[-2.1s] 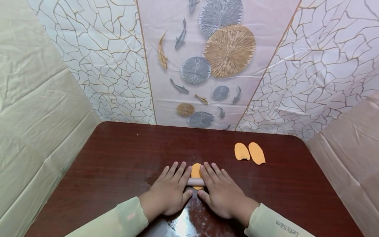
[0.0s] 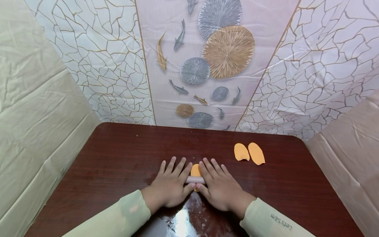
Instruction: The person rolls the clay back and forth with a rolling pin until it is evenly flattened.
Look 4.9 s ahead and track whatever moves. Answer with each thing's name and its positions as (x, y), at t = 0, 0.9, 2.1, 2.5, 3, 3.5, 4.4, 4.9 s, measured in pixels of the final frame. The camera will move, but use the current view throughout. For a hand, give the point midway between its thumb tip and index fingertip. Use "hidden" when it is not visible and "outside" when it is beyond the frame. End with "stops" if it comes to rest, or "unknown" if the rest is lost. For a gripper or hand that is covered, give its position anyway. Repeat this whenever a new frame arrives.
pale pink rolling pin: (195, 180) (194, 172) (195, 164) (195, 164) (195, 167) (194, 171) (194, 181) (194, 185)
left hand: (198, 172) (196, 155) unknown

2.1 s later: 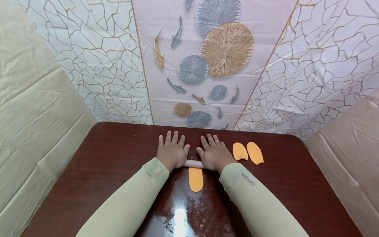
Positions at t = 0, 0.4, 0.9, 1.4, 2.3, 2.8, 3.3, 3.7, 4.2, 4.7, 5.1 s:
pale pink rolling pin: (193, 164) (193, 164) (193, 167) (193, 171) (192, 181) (192, 186) (192, 190) (193, 187) (192, 182) (193, 176) (193, 171)

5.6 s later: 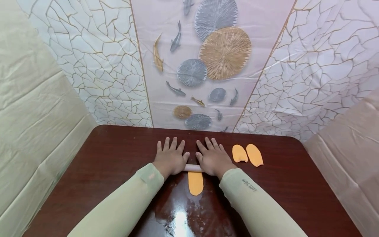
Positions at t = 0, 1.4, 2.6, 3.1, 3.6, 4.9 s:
pale pink rolling pin: (192, 168) (193, 157) (201, 159) stops
flat orange clay oval: (195, 182) (195, 182) (193, 174) (193, 175) (194, 172) (196, 168)
left hand: (191, 146) (198, 161) (196, 156) stops
right hand: (200, 147) (198, 163) (199, 189) (200, 188) (198, 188) (204, 169)

